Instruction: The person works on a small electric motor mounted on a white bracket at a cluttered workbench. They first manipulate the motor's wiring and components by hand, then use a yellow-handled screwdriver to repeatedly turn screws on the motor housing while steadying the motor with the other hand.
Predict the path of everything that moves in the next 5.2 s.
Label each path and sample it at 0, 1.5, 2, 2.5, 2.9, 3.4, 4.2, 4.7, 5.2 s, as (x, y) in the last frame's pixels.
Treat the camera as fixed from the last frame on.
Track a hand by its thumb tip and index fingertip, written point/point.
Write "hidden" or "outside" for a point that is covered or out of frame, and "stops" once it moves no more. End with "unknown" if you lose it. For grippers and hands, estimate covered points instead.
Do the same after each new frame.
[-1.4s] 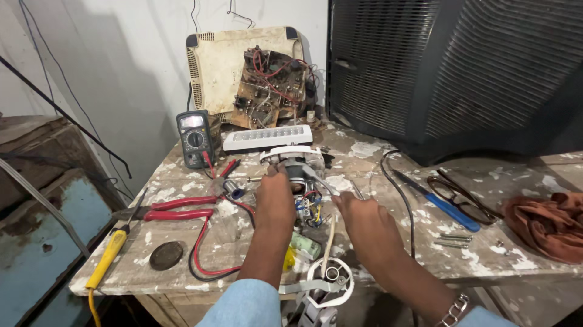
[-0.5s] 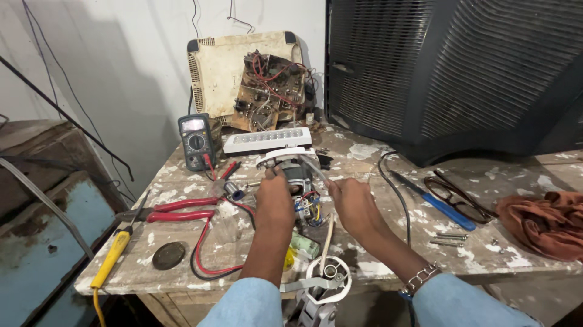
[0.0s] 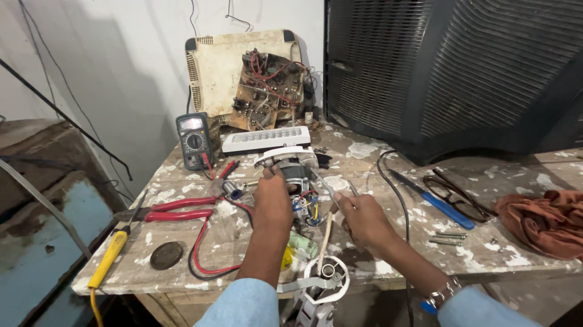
grey toothbrush: (329, 188) (323, 187) (309, 161) (320, 157) (305, 158) (310, 156) (321, 151) (309, 156) (308, 161)
small electric motor on white bracket: (292, 173) (292, 172) (299, 172) stops
left hand: (279, 174)/(275, 168) (279, 172)/(276, 176) (284, 170)/(282, 178) (290, 179)/(285, 169) (290, 180)/(284, 170) (288, 179)/(282, 171) (289, 176)/(283, 170) (291, 189)/(288, 177) (289, 186)/(281, 168)
right hand: (338, 197)/(335, 216) (326, 197)/(333, 212) (322, 168)/(327, 165) (346, 156)/(345, 155) (329, 157)/(320, 158) (336, 152)/(329, 154) (344, 150)/(338, 147) (334, 153)/(325, 154) (332, 161)/(326, 160)

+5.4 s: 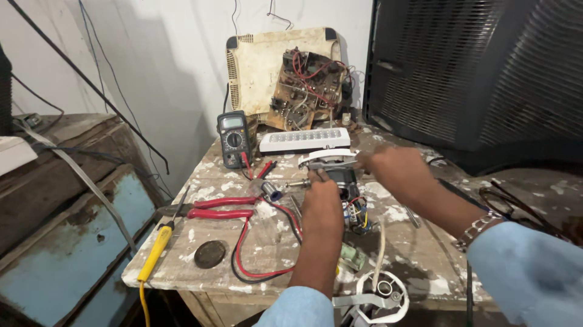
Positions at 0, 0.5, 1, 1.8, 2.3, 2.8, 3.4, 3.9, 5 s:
grey toothbrush: (346, 165) (382, 170) (370, 176) (376, 176) (366, 170) (370, 170) (371, 174) (362, 181) (368, 183)
left hand: (325, 188)/(317, 173) (320, 184)/(313, 173) (321, 177)/(315, 175) (320, 178)/(314, 178) (317, 182)/(312, 172) (320, 178)/(314, 178) (319, 177)/(312, 178) (320, 186)/(311, 167) (320, 178)/(313, 172)
right hand: (375, 167)/(366, 164) (416, 178)/(403, 168) (384, 187)/(386, 184) (387, 175)/(417, 200) (370, 162)/(396, 190) (378, 162)/(407, 193) (382, 180)/(404, 210) (367, 186)/(389, 212) (373, 188)/(393, 220)

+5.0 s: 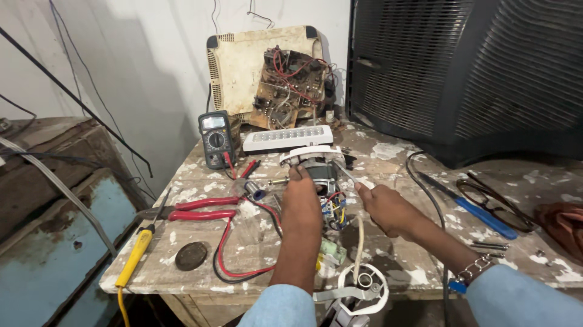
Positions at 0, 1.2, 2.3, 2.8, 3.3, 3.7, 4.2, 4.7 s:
grey toothbrush: (353, 179) (346, 182) (352, 188) (347, 197) (345, 193) (342, 202) (327, 181) (328, 170)
left hand: (305, 176)/(298, 170) (301, 173)/(297, 178) (300, 175)/(295, 178) (295, 178)/(291, 179) (292, 185)/(289, 172) (292, 182)/(288, 175) (295, 186)/(290, 170) (300, 186)/(292, 169)
right hand: (358, 184)/(377, 214) (348, 187)/(357, 218) (359, 205)/(352, 189) (356, 215)/(345, 210) (356, 214)/(346, 200) (352, 216)/(338, 205) (345, 206)/(332, 178) (368, 213)/(339, 169)

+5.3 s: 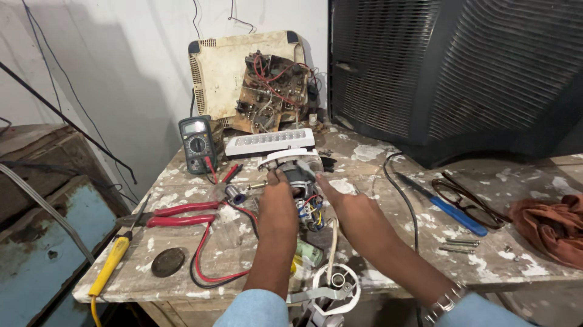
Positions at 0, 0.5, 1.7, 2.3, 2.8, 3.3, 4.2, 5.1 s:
grey toothbrush: (312, 173) (320, 185) (330, 197) (343, 166) (346, 164) (360, 176) (358, 180) (316, 157)
right hand: (348, 214)/(322, 169) (344, 223)/(327, 188) (341, 220)/(332, 208) (365, 169)/(357, 164) (371, 167)/(354, 156) (397, 181)/(377, 169) (389, 184)/(371, 176) (332, 154)/(329, 154)

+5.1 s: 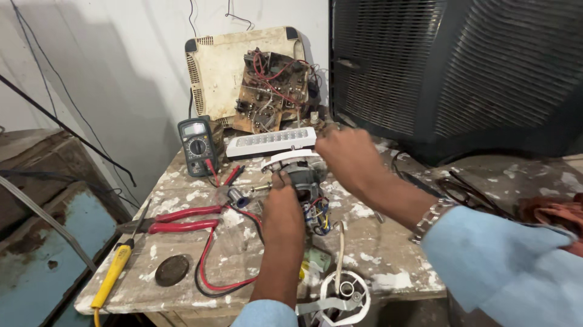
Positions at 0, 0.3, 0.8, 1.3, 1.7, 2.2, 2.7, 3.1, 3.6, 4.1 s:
grey toothbrush: (319, 156) (318, 152) (317, 143) (315, 133) (325, 157) (352, 167) (392, 187) (382, 208) (365, 244) hidden
left hand: (287, 182)/(280, 173) (286, 172)/(286, 182) (296, 211)/(279, 170) (290, 195)/(283, 172) (290, 196)/(282, 172) (284, 194)/(279, 171) (289, 189)/(277, 188) (354, 217)/(354, 214) (382, 261)/(380, 253) (376, 235)/(370, 226)
right hand: (335, 153)/(332, 153) (335, 148)/(329, 141) (312, 147)/(307, 139) (338, 153)/(326, 142) (344, 168)/(336, 159) (362, 162)/(370, 147) (391, 198)/(397, 190) (363, 235)/(362, 237) (352, 246)/(357, 242) (363, 226)/(363, 217)

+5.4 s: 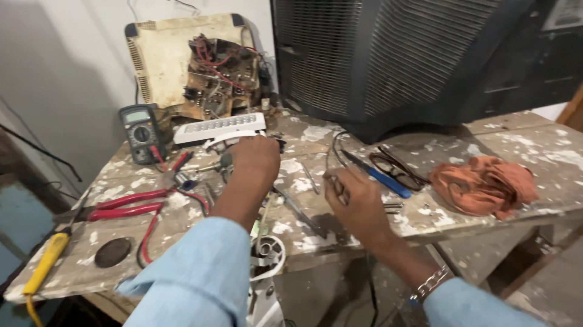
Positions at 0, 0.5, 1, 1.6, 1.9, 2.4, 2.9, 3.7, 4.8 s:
long metal screw: (393, 205) (388, 204) (384, 203) (393, 180) (379, 162) (308, 175) (269, 174) (267, 175) (262, 172)
small electric motor on white bracket: (232, 162) (232, 162) (232, 162) (232, 162) (232, 162) (232, 162) (247, 159) (243, 158) (240, 157)
left hand: (273, 153)/(270, 153) (373, 208)/(369, 199) (366, 214)/(367, 214) (368, 187)/(380, 166) (363, 152)/(363, 135) (271, 162)/(269, 146) (254, 165)/(251, 147) (253, 155)/(254, 145) (265, 183)/(260, 165)
right hand: (326, 186)/(327, 177) (397, 207)/(394, 199) (398, 212)/(390, 202) (402, 183)/(399, 181) (395, 169)/(385, 161) (318, 182)/(312, 182) (281, 180)/(283, 181) (278, 180)/(281, 181) (274, 181)/(276, 182)

